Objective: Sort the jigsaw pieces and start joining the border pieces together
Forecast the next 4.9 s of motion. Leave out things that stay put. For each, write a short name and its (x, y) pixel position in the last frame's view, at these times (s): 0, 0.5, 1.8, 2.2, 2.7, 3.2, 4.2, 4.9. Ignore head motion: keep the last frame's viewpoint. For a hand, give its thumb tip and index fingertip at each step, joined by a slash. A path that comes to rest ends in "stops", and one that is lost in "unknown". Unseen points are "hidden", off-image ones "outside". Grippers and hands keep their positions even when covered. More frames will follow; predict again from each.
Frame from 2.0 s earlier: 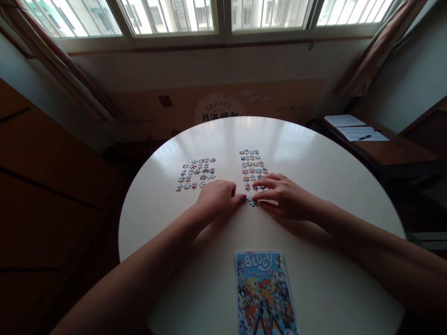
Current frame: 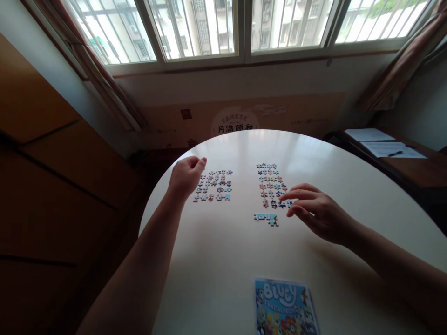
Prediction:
light blue jigsaw edge piece: (228, 189) (228, 189) (228, 188) (228, 189) (244, 192) (254, 213) (256, 216) (252, 216)
left hand: (207, 160)/(203, 173) (222, 186)/(224, 186) (223, 190)/(226, 189) (223, 190)/(225, 189) (241, 195)/(239, 195) (249, 214)/(250, 215) (253, 214)/(253, 216) (243, 213)/(246, 215)
right hand: (293, 210)/(290, 220) (291, 213)/(288, 219) (290, 213)/(290, 219) (289, 215)/(289, 220) (285, 218)/(282, 222) (274, 235)/(258, 223) (276, 236)/(261, 227) (290, 216)/(283, 216)

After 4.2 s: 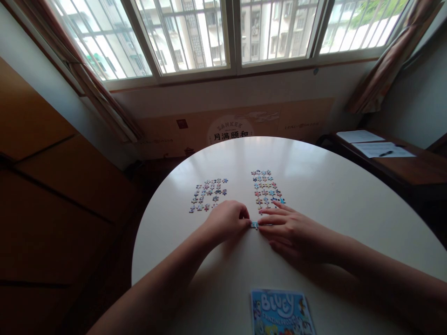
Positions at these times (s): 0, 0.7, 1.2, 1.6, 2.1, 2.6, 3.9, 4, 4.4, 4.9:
joined strip of blue jigsaw border pieces: (257, 225) (257, 225) (264, 226) (267, 226) stops
light blue jigsaw edge piece: (223, 207) (223, 207) (223, 207) (223, 207) (223, 207) (223, 207) (223, 206) (223, 206) (227, 209) (240, 204)
left hand: (249, 223)/(249, 224) (239, 223)/(242, 224) (240, 225)/(244, 226) (245, 226)/(248, 226) (218, 180)/(218, 183) (219, 201)/(221, 201) (219, 206)/(224, 203) (220, 208)/(225, 204) (223, 212)/(228, 208) (239, 206)/(238, 203)
right hand: (272, 244)/(257, 235) (284, 223)/(277, 224) (279, 231)/(275, 234) (285, 236)/(278, 237) (287, 234)/(280, 231) (286, 232)/(279, 232) (285, 230)/(279, 233) stops

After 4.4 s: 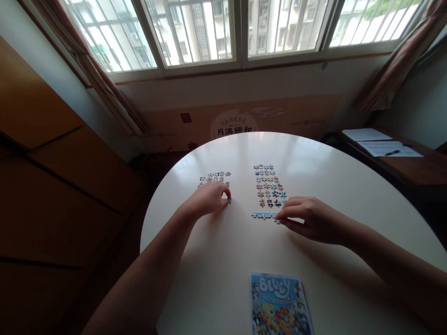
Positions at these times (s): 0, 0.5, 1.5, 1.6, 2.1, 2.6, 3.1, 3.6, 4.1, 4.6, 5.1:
light blue jigsaw edge piece: (229, 200) (242, 195) (246, 207) (247, 209) (249, 215) stops
left hand: (225, 202)/(230, 200) (241, 197)/(240, 195) (243, 209)/(250, 207) (243, 211)/(250, 209) (245, 217)/(250, 215) (250, 216)/(253, 210) (247, 215)/(252, 211) (248, 214)/(252, 213) (252, 213)/(250, 214) (252, 209)/(246, 212) (242, 217)/(244, 217)
right hand: (282, 222)/(277, 225) (282, 222)/(277, 225) (279, 224)/(275, 226) (279, 223)/(275, 227) (276, 223)/(271, 226) (277, 224)/(272, 226) (276, 224)/(271, 227) (276, 224)/(270, 226) (276, 224)/(271, 227) (278, 219)/(271, 222) (289, 214)/(285, 217)

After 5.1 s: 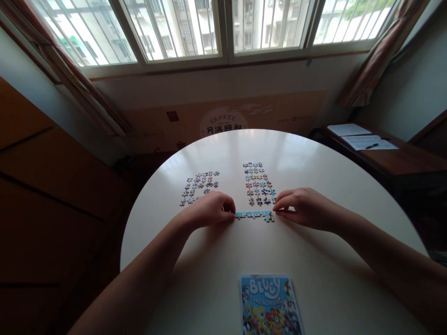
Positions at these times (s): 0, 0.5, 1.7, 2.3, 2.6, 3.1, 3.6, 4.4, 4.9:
left hand: (232, 218)/(233, 218) (233, 218)/(234, 218) (234, 217)/(235, 217) (233, 218)/(235, 218) (225, 196)/(223, 199) (216, 182)/(206, 190) (188, 167)/(173, 181) (176, 164)/(184, 172) (191, 173)/(198, 176)
right hand: (278, 212)/(274, 216) (277, 219)/(273, 219) (278, 216)/(273, 218) (280, 214)/(274, 218) (281, 209)/(272, 213) (290, 204)/(278, 212) (298, 207)/(300, 219) (292, 211)/(294, 222) (289, 204)/(283, 215)

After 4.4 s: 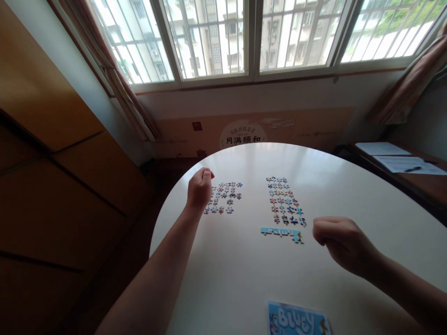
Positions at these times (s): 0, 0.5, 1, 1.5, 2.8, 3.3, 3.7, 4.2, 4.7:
multicoloured jigsaw edge piece: (220, 183) (217, 183) (191, 191) (193, 191) (296, 230) (311, 246) (308, 248) (304, 246) (304, 244)
left hand: (208, 171)/(213, 179) (216, 181)/(222, 184) (191, 191)/(190, 190) (193, 193)/(191, 191) (296, 236)/(291, 229) (287, 231)/(288, 232) (278, 228)/(284, 229) (281, 230)/(285, 230) (291, 242)/(300, 238)
right hand: (328, 234)/(332, 247) (325, 226)/(318, 237) (328, 225)/(318, 235) (327, 225)/(318, 234) (302, 242)/(298, 244) (313, 249)/(307, 251) (313, 252)/(308, 254) (310, 249)/(305, 253) (307, 246)/(304, 250)

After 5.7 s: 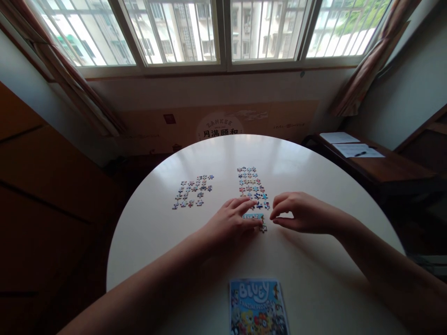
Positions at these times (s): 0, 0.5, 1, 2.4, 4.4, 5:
left hand: (256, 230)/(263, 225) (229, 205)/(227, 208) (224, 214)/(223, 216) (228, 215)/(226, 218) (146, 214)/(152, 212) (192, 182)/(193, 184)
right hand: (277, 222)/(271, 225) (273, 232)/(269, 233) (275, 232)/(281, 230) (269, 226)/(276, 226) (270, 218)/(281, 222) (267, 216)/(279, 221)

